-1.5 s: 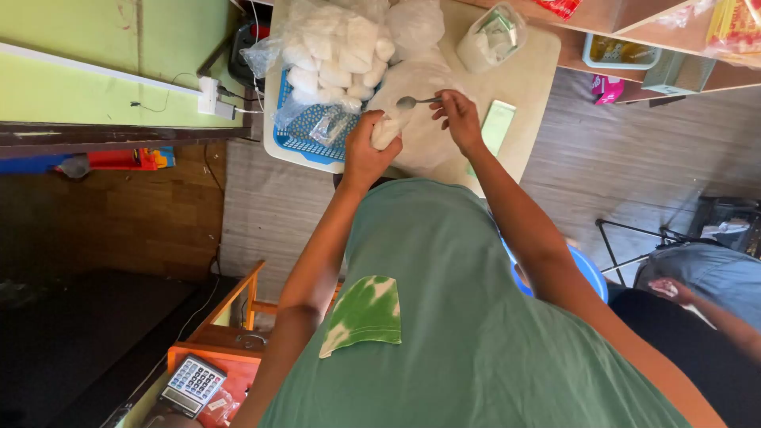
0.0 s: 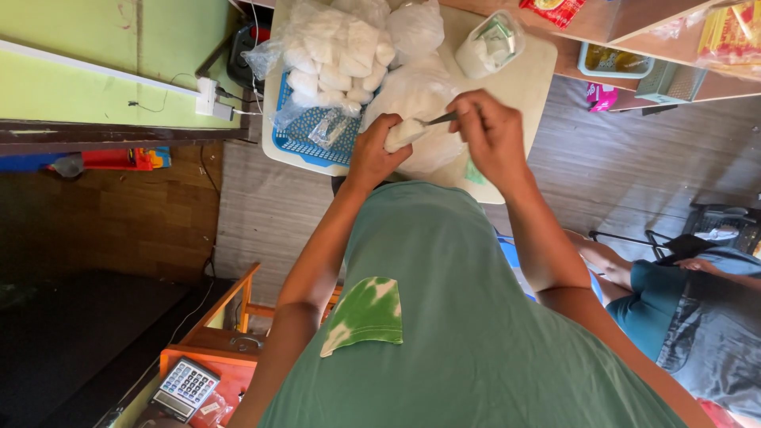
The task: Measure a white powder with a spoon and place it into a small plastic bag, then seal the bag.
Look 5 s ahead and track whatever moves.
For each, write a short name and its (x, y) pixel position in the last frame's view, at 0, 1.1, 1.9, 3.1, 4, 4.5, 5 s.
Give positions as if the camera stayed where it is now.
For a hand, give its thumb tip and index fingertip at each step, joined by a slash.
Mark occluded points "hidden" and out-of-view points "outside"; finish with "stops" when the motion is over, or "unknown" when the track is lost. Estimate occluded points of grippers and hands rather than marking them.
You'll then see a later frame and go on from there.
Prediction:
small clear bag of white powder: (403, 134) (389, 123) (378, 126) (408, 135) (392, 128) (405, 127) (443, 158)
left hand: (408, 144)/(399, 119) (410, 124)/(394, 108) (401, 125)/(385, 114) (417, 146)/(407, 119) (410, 129)/(392, 111) (407, 125)/(414, 118) (445, 146)/(453, 134)
right hand: (462, 103)/(453, 110) (453, 136)/(452, 133) (441, 127)/(439, 123) (473, 120)/(470, 114) (462, 125)/(457, 124) (446, 143)/(451, 131) (426, 164)/(425, 154)

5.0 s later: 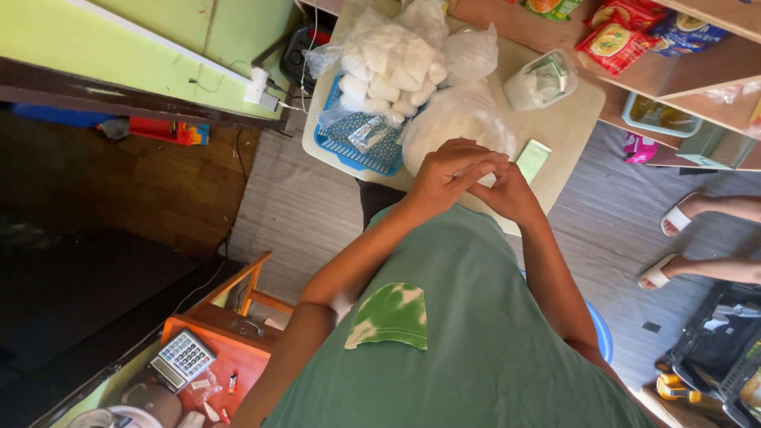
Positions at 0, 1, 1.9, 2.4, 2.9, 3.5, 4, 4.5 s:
small clear bag of white powder: (485, 178) (474, 166) (396, 127) (397, 98) (394, 98) hidden hidden hidden
green pack of plastic bags: (530, 162) (530, 162) (530, 162) (530, 162) (530, 162) (530, 162) (508, 159) (502, 156)
left hand: (491, 167)/(502, 157) (439, 161)/(440, 151) (368, 109)/(369, 110) (400, 67)/(397, 69) (395, 69)/(394, 61) (422, 97)/(418, 68) (450, 128)/(445, 99) (447, 137)/(447, 122)
right hand: (464, 181)/(466, 171) (479, 163)/(472, 157) (404, 126)/(400, 124) (395, 102)/(397, 102) (402, 93)/(402, 92) (521, 160)/(530, 163) (499, 157)/(523, 158) (502, 153)/(506, 149)

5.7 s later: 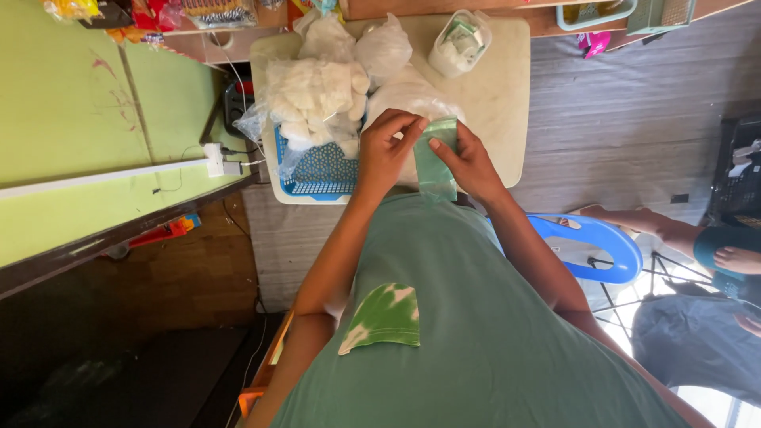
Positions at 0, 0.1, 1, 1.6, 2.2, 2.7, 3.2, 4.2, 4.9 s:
green pack of plastic bags: (435, 158) (436, 158) (441, 172) (440, 169) (443, 169) (445, 168) (447, 167) (467, 170) (467, 165)
left hand: (424, 124)/(422, 119) (423, 126)/(424, 118) (422, 155)/(420, 145) (423, 151)/(422, 142) (422, 147)/(420, 139) (423, 141)/(425, 135) (425, 156)/(423, 145) (448, 143)/(448, 135) (446, 143)/(444, 135)
right hand: (432, 143)/(430, 132) (432, 145)/(428, 129) (429, 160)/(431, 151) (426, 163)/(421, 144) (428, 158)/(427, 141) (430, 153)/(432, 121) (431, 166)/(437, 141) (443, 152)/(447, 136) (447, 157)/(453, 138)

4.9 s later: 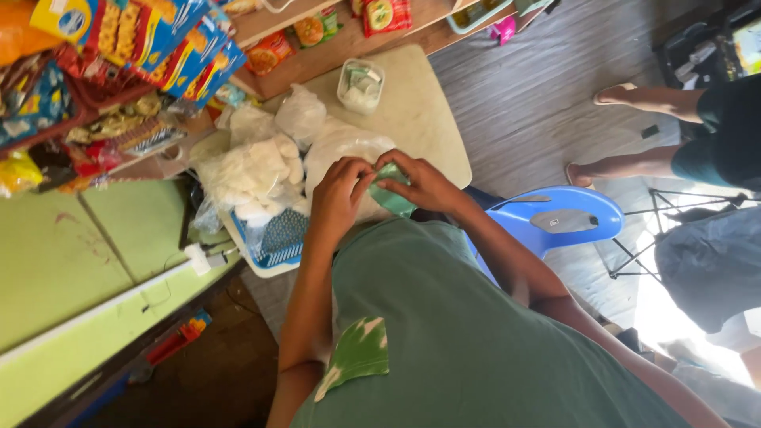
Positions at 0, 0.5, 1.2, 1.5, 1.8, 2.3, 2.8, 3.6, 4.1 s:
green pack of plastic bags: (391, 190) (386, 194) (377, 199) (376, 198) (374, 200) (363, 203) (371, 203) (370, 211) (369, 212)
left hand: (372, 176)/(366, 170) (369, 178)/(363, 175) (362, 177)/(361, 172) (360, 173)/(359, 169) (350, 167)/(349, 165) (353, 168)/(351, 163) (367, 172)/(363, 169) stops
right hand: (380, 187)/(378, 168) (376, 190)/(375, 169) (369, 185)/(366, 165) (369, 188)/(366, 165) (368, 189)/(365, 163) (361, 171)/(362, 171) (373, 161)/(374, 164) (376, 161)/(375, 156) (376, 163)/(382, 170)

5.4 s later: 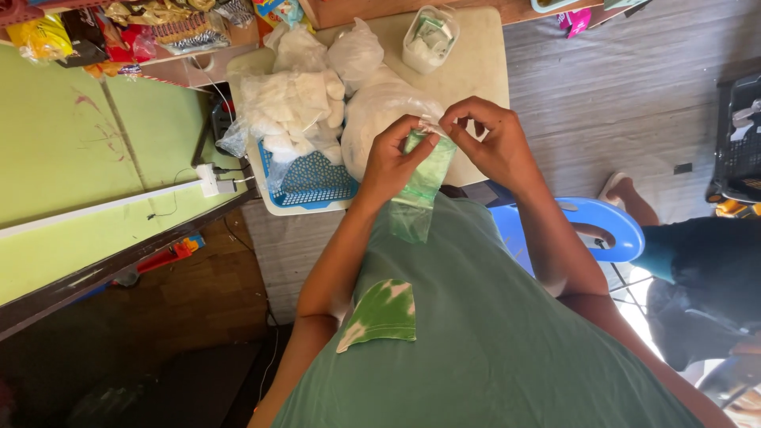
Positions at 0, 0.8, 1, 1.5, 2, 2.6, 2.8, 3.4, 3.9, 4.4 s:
green pack of plastic bags: (420, 183) (418, 183) (422, 180) (426, 186) (425, 185) (421, 169) (412, 168) (412, 154) (418, 135) (415, 131)
left hand: (437, 139)/(435, 131) (433, 140)/(430, 129) (436, 144)/(433, 135) (430, 168)/(427, 134) (441, 172)/(450, 138) (431, 175)/(440, 126) (429, 166)/(436, 121) (431, 149)/(432, 94) (433, 150)/(432, 108) (433, 154)/(432, 104)
right hand: (447, 126)/(447, 122) (441, 132)/(445, 122) (442, 125)/(449, 119) (434, 130)/(438, 126) (444, 137)/(451, 140) (436, 115)/(446, 120) (434, 150)/(439, 125) (434, 116)/(450, 102) (441, 79)/(444, 81) (439, 57)/(438, 65)

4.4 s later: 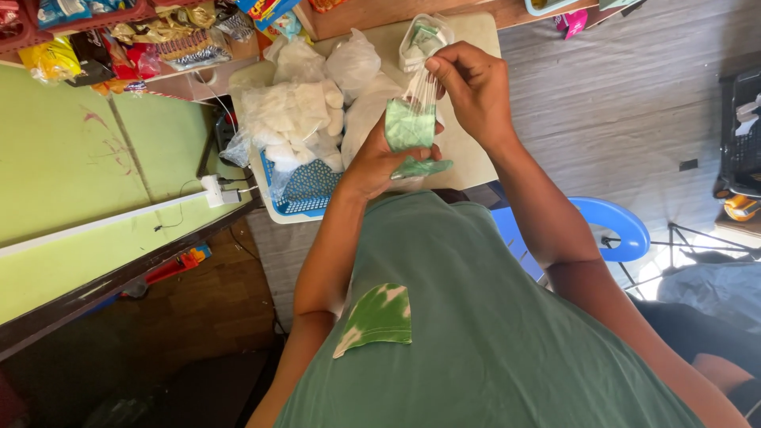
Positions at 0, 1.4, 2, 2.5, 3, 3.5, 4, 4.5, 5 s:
green pack of plastic bags: (410, 133) (411, 119) (413, 111) (420, 104) (424, 101) (395, 105) (410, 113) (415, 107) (455, 78)
left hand: (428, 155)/(426, 107) (373, 117)/(369, 98) (354, 113)/(375, 103) (359, 119)/(373, 107) (372, 127)/(384, 113) (360, 88)/(348, 67) (403, 83)/(400, 73) (417, 99)/(412, 85) (397, 128)/(392, 102)
right hand: (431, 61)/(431, 68) (443, 129)/(442, 93) (446, 103)/(449, 98) (458, 87)/(456, 86) (463, 83)/(458, 84) (440, 119)/(446, 83) (402, 100)/(410, 69) (411, 99)/(413, 85) (507, 47)/(497, 38)

